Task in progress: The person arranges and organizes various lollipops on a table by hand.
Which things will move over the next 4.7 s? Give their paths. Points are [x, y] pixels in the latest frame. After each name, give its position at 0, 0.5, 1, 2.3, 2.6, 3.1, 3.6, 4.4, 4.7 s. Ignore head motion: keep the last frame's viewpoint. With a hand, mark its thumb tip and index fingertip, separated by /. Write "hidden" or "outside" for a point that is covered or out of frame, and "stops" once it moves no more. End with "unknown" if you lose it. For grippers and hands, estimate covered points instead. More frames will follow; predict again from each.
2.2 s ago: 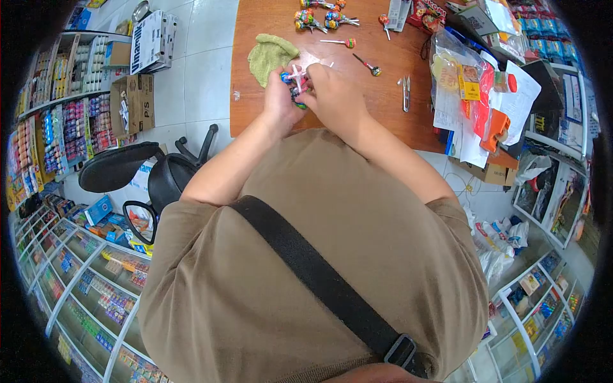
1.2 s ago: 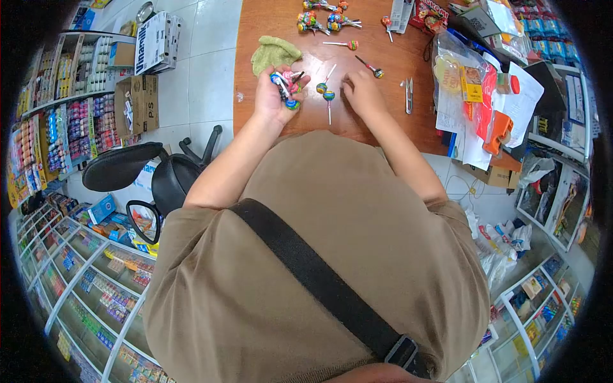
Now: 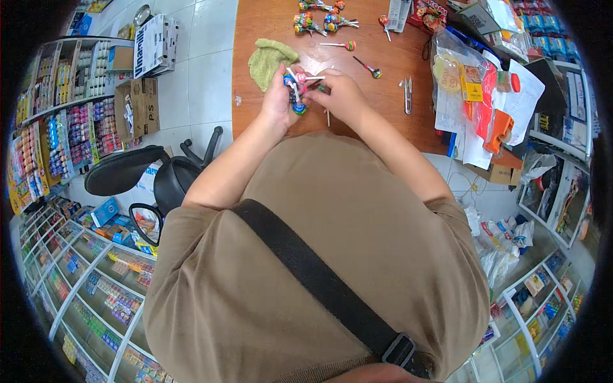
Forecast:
bunch of lollipops: [295, 92] [285, 83] [282, 76] [291, 80] [302, 96] [306, 87] [304, 85] [300, 84] [298, 86]
orange lollipop with pale stick: [305, 79] [355, 95] stops
left hand: [280, 64]/[300, 72] [266, 60]/[284, 66] [266, 50]/[279, 59] [278, 56]/[301, 63] [295, 64]/[311, 72] [292, 64]/[314, 70] [293, 64]/[303, 74] [294, 55]/[303, 66] [294, 60]/[302, 68]
right hand: [310, 97]/[309, 86] [351, 98]/[358, 93] [382, 24]/[382, 15] [296, 89]/[296, 69] [295, 99]/[301, 82] [312, 77]/[317, 73] [315, 92]/[320, 83] [310, 91]/[320, 93] [310, 96]/[320, 95]

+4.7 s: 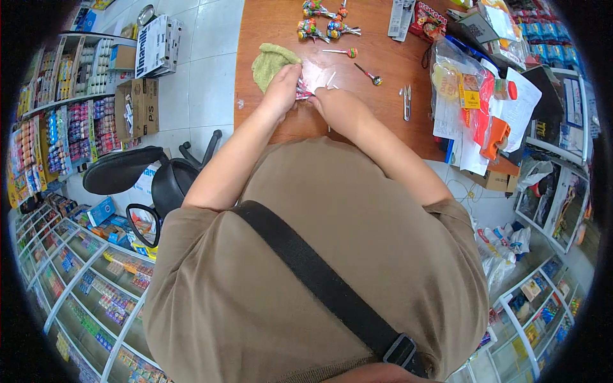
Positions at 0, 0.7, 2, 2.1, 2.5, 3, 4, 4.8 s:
bunch of lollipops: [302, 91] [294, 89] [288, 94] [289, 94] [293, 91] [303, 103] [297, 98] [287, 90]
blue and green lollipop: [328, 101] [328, 101] [344, 76] stops
orange lollipop with pale stick: [357, 104] [357, 104] [357, 104] [357, 104] [354, 102] [304, 87] hidden hidden
dark lollipop with black stick: [376, 80] [376, 77] hidden hidden [381, 88] [381, 88] hidden [381, 94]
left hand: [298, 65]/[306, 74] [289, 66]/[296, 75] [280, 71]/[290, 83] [282, 72]/[291, 83] [285, 68]/[295, 79] [301, 71]/[312, 83] [297, 78]/[304, 88] [283, 71]/[291, 80]
right hand: [313, 100]/[323, 101] [375, 82]/[376, 74] [344, 81]/[349, 74] [345, 83]/[350, 77] [353, 109]/[355, 102] [316, 92]/[310, 84] [364, 75]/[359, 68] [387, 94]/[379, 84]

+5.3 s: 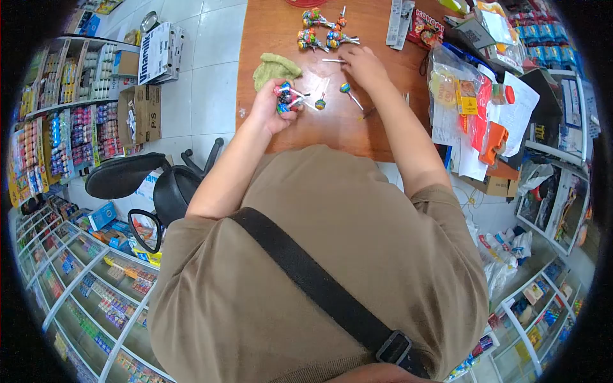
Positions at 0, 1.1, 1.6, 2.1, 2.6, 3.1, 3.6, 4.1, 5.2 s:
bunch of lollipops: [286, 98] [280, 95] [277, 86] [283, 74] [291, 78] [301, 104] [299, 92] [296, 82] [310, 91]
red and green lollipop: [349, 61] [365, 89] stops
orange lollipop with white stick: [342, 22] [342, 22] [359, 15] [282, 82] hidden hidden hidden hidden hidden
left hand: [282, 80]/[291, 87] [271, 78]/[281, 83] [266, 71]/[278, 75] [266, 65]/[283, 61] [280, 64]/[290, 67] [294, 73]/[312, 78] [298, 74]/[299, 76] [305, 73]/[300, 71] [317, 71]/[327, 54]
right hand: [348, 65]/[345, 58] [356, 38]/[353, 33] [355, 18]/[365, 4] [291, 88]/[289, 78] [288, 85]/[292, 61] [300, 97]/[303, 94] [309, 88]/[306, 76] [310, 96]/[311, 92] [314, 103]/[315, 111]

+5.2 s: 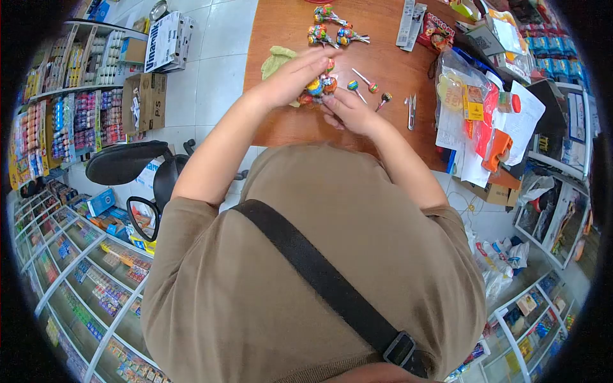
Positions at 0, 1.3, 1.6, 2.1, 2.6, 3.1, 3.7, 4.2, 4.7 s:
bunch of lollipops: [319, 85] [329, 91] [329, 92] [334, 83] [334, 102] [340, 108] [341, 106] [347, 107] [410, 117]
left hand: [327, 66]/[338, 50] [337, 98]/[344, 70] [338, 103]/[345, 68] [320, 90]/[320, 45] [346, 125]/[351, 76] [342, 102]/[354, 78] [334, 121]/[362, 83] [348, 114]/[352, 65] [332, 101]/[325, 95]
right hand: [322, 97]/[322, 106] [323, 107]/[317, 102] [324, 106]/[319, 103] [332, 97]/[325, 91] [322, 110]/[312, 96] [322, 112]/[309, 97] [323, 111]/[309, 99] [329, 118]/[319, 103] [389, 113]/[383, 115]

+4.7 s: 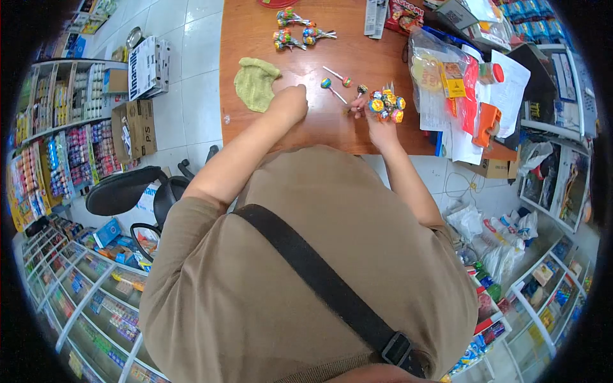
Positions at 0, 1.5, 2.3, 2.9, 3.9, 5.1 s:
bunch of lollipops: [386, 105] [337, 117] [340, 116] [348, 121] [395, 107] [372, 108]
red and green lollipop: [347, 82] [347, 82] [347, 82] hidden [361, 70] [368, 87]
left hand: [307, 103]/[299, 98] [334, 99]/[339, 97] [342, 98]/[344, 88] [350, 113]/[356, 108] [352, 72]/[354, 68] [369, 95]/[370, 85]
right hand: [363, 105]/[357, 108] [337, 116]/[332, 102] [334, 120]/[333, 104] [332, 122]/[326, 107] [375, 105]/[375, 102] [363, 99]/[365, 87]

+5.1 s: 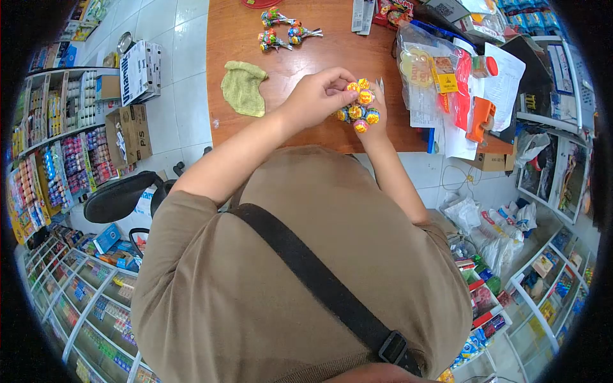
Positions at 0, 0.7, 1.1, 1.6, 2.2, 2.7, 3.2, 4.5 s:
bunch of lollipops: [359, 108] [352, 109] [345, 117] [345, 123] [353, 125] [360, 127] [397, 116] [368, 111]
blue and green lollipop: [312, 83] [312, 83] [312, 83] [312, 83] [312, 83] [316, 86] [319, 87] [351, 109]
red and green lollipop: [352, 88] [338, 85] hidden hidden hidden hidden hidden hidden
left hand: [353, 96]/[355, 85] [355, 96]/[353, 87] [356, 106]/[353, 98] [354, 116]/[352, 104] [358, 114]/[355, 103] [345, 109]/[357, 93] [322, 91]/[326, 83] [349, 121]/[350, 102]
right hand: [349, 99]/[351, 86] [340, 105]/[335, 91] [329, 112]/[327, 96] [328, 110]/[324, 95] [335, 105]/[328, 101] [332, 112]/[325, 103] [374, 103]/[368, 116] [331, 111]/[329, 105]

